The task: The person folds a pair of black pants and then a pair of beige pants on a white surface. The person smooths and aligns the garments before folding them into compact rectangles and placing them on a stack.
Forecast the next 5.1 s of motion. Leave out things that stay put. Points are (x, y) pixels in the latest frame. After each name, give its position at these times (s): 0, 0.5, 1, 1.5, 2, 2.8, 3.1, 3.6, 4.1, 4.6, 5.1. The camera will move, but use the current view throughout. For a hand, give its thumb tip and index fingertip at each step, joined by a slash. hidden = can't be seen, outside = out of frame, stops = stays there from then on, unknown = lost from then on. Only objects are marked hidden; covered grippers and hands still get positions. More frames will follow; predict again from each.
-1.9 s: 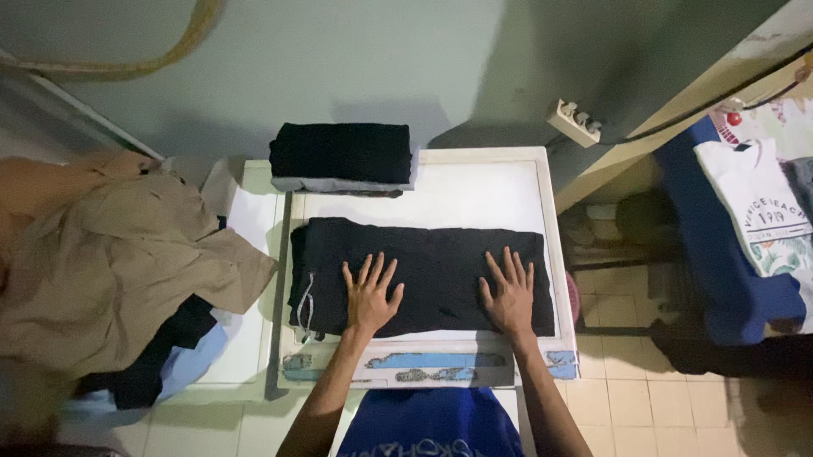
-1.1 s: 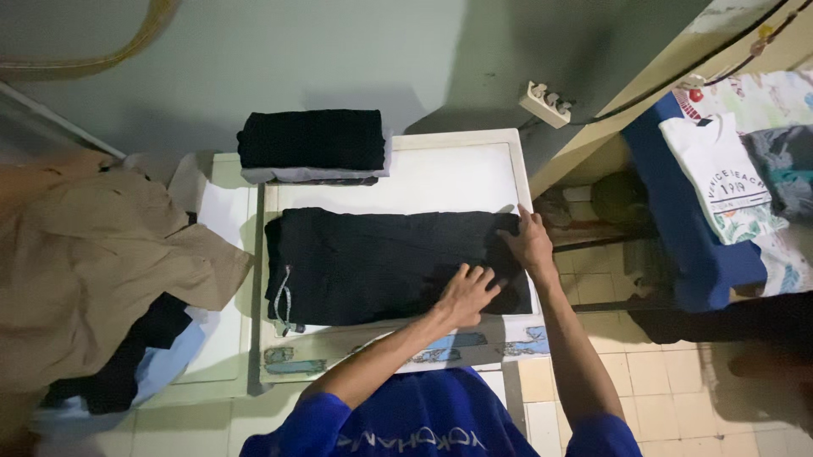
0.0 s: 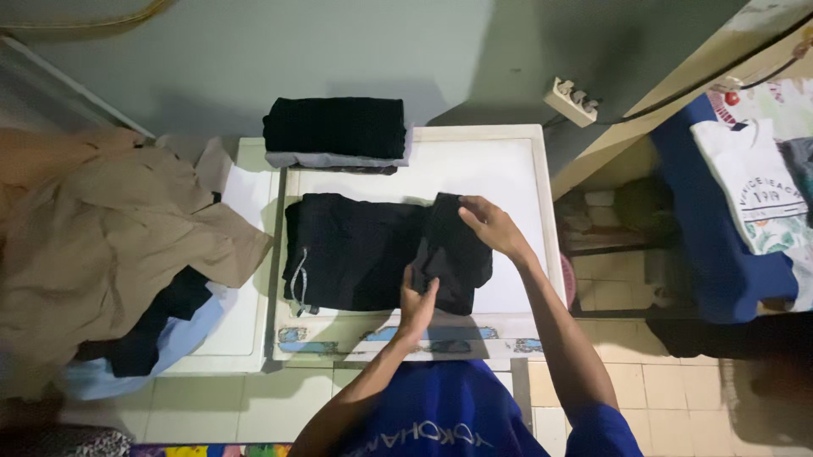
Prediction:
left hand: (437, 275)/(425, 256) (436, 263)/(426, 239) (438, 271)/(430, 252) (435, 285)/(429, 267) (421, 290)/(410, 296) (473, 306)/(463, 277) (449, 295)/(439, 286) (436, 306)/(414, 272) (448, 251)/(443, 231) (480, 251)/(479, 226) (474, 250)/(474, 216)
right hand: (462, 213)/(464, 200) (479, 243)/(492, 224) (477, 222)/(478, 215) (461, 203)/(467, 198) (458, 203)/(467, 200) (463, 196)/(465, 194) (455, 199)/(458, 197) (439, 211)/(448, 191) (467, 270)/(476, 248) (430, 310)/(447, 266) (459, 295)/(447, 270)

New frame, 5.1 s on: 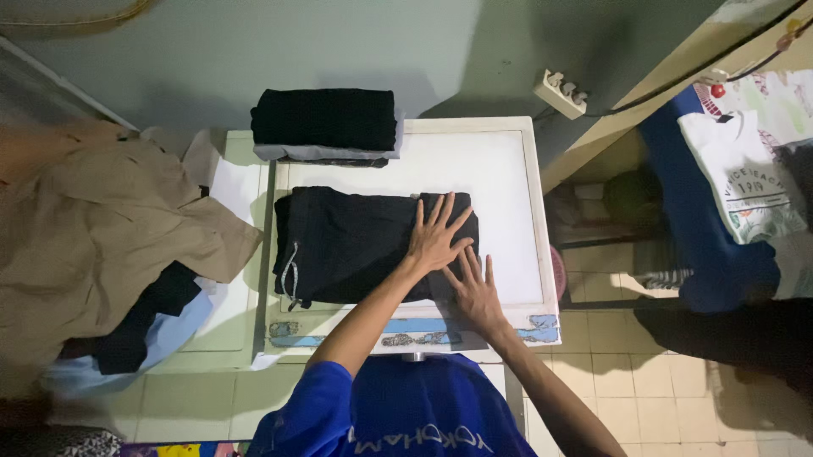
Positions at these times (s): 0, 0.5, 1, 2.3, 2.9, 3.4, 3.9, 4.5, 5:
black drawstring pants: (376, 246) (378, 251) (378, 254) (396, 257) (453, 249) (473, 242) (466, 209) (458, 203) (458, 202)
left hand: (471, 242)/(470, 208) (470, 237)/(473, 204) (464, 248)/(469, 223) (466, 286)/(442, 253) (497, 308)/(493, 273) (489, 304)/(480, 248) (452, 264)/(470, 217) (430, 260)/(409, 237) (433, 269)/(412, 258)
right hand: (456, 287)/(444, 262) (443, 302)/(424, 274) (491, 221)/(483, 228) (430, 237)/(422, 213) (493, 252)/(499, 227) (497, 274)/(497, 242) (474, 238)/(482, 215) (493, 248)/(496, 238) (501, 267)/(518, 258)

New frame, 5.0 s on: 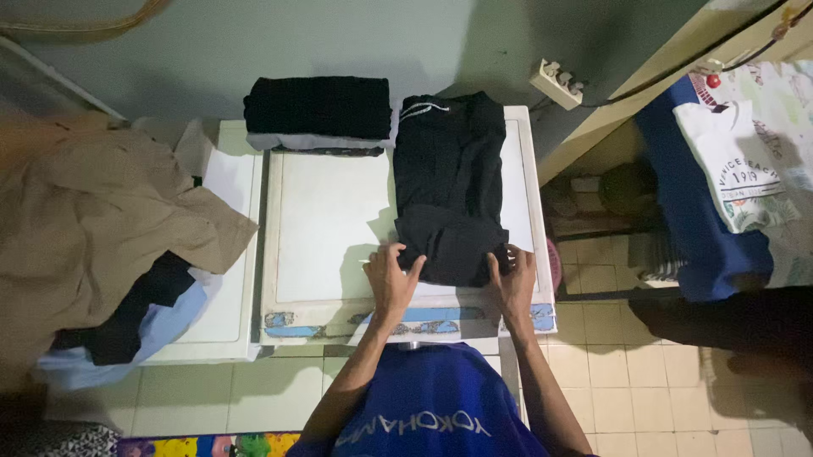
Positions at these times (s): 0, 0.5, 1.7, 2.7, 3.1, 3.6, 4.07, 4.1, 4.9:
left hand: (424, 257)/(403, 246) (417, 252)/(409, 247) (404, 234)/(388, 219) (403, 207)/(399, 197) (414, 260)/(390, 232) (415, 258)/(404, 251) (393, 266)/(391, 258) (392, 268)/(390, 259) (431, 297)/(432, 236)
right hand: (491, 256)/(508, 247) (495, 253)/(507, 252) (497, 241)/(509, 234) (501, 232)/(509, 232) (501, 253)/(518, 234) (486, 280)/(491, 244) (501, 275)/(487, 249) (500, 275)/(487, 250) (452, 283)/(467, 234)

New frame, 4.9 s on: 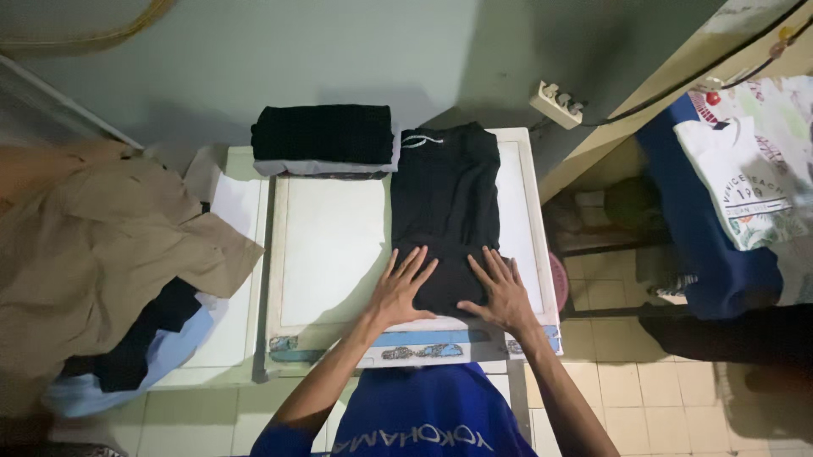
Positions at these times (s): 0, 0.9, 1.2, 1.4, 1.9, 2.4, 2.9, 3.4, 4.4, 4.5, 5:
left hand: (436, 320)/(436, 259) (411, 306)/(423, 273) (415, 304)/(418, 281) (419, 293)/(409, 269) (414, 244)/(400, 236) (413, 237)/(400, 232) (409, 237)/(396, 227) (455, 262)/(453, 233) (440, 255)/(433, 227) (441, 254)/(434, 226) (447, 260)/(446, 236)
right hand: (457, 306)/(471, 256) (488, 309)/(481, 277) (504, 309)/(499, 285) (504, 301)/(507, 280) (499, 254)/(505, 252) (497, 250)/(508, 251) (498, 252)/(512, 244) (471, 250)/(479, 226) (470, 257)/(479, 231) (458, 268)/(470, 237) (469, 289)/(465, 256)

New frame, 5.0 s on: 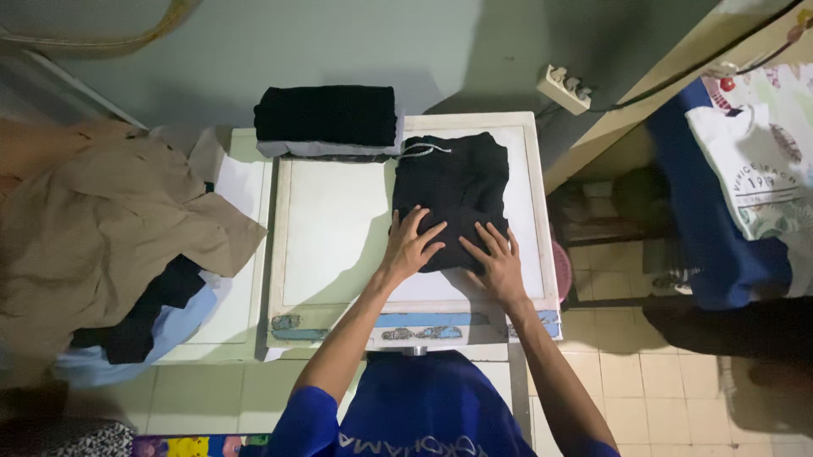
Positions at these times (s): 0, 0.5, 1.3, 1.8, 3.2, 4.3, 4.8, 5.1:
black drawstring pants: (451, 203) (449, 206) (448, 204) (445, 207) (447, 230) (458, 205) (453, 204) (449, 213)
left hand: (444, 245)/(445, 222) (446, 269)/(441, 225) (436, 275)/(439, 236) (432, 274)/(437, 237) (429, 295)/(431, 258) (422, 205)/(395, 174) (418, 189)/(397, 174) (414, 196)/(394, 188)
right hand: (466, 275)/(462, 241) (458, 282)/(461, 243) (459, 271)/(458, 247) (460, 275)/(458, 241) (468, 297)/(470, 259) (498, 205)/(515, 193) (492, 186)/(505, 191) (488, 196)/(503, 197)

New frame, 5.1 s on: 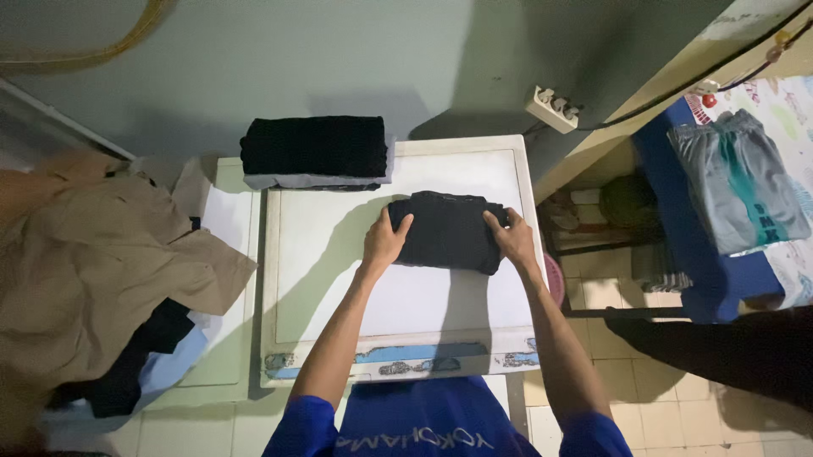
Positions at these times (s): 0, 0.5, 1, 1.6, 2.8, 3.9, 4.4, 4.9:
black drawstring pants: (447, 232) (449, 230) (452, 237) (450, 251) (444, 255) stops
left hand: (410, 218)/(390, 209) (419, 209)/(386, 201) (415, 225)/(389, 221) (431, 239)/(426, 211) (440, 236)/(432, 221) (414, 227)/(414, 216) (402, 255)/(384, 252) (402, 250)/(394, 248)
right hand: (486, 214)/(501, 214) (488, 211)/(501, 212) (491, 214)/(505, 213) (486, 226)/(501, 218) (459, 233)/(461, 217) (471, 228)/(477, 211) (484, 240)/(507, 238) (488, 242)/(510, 244)

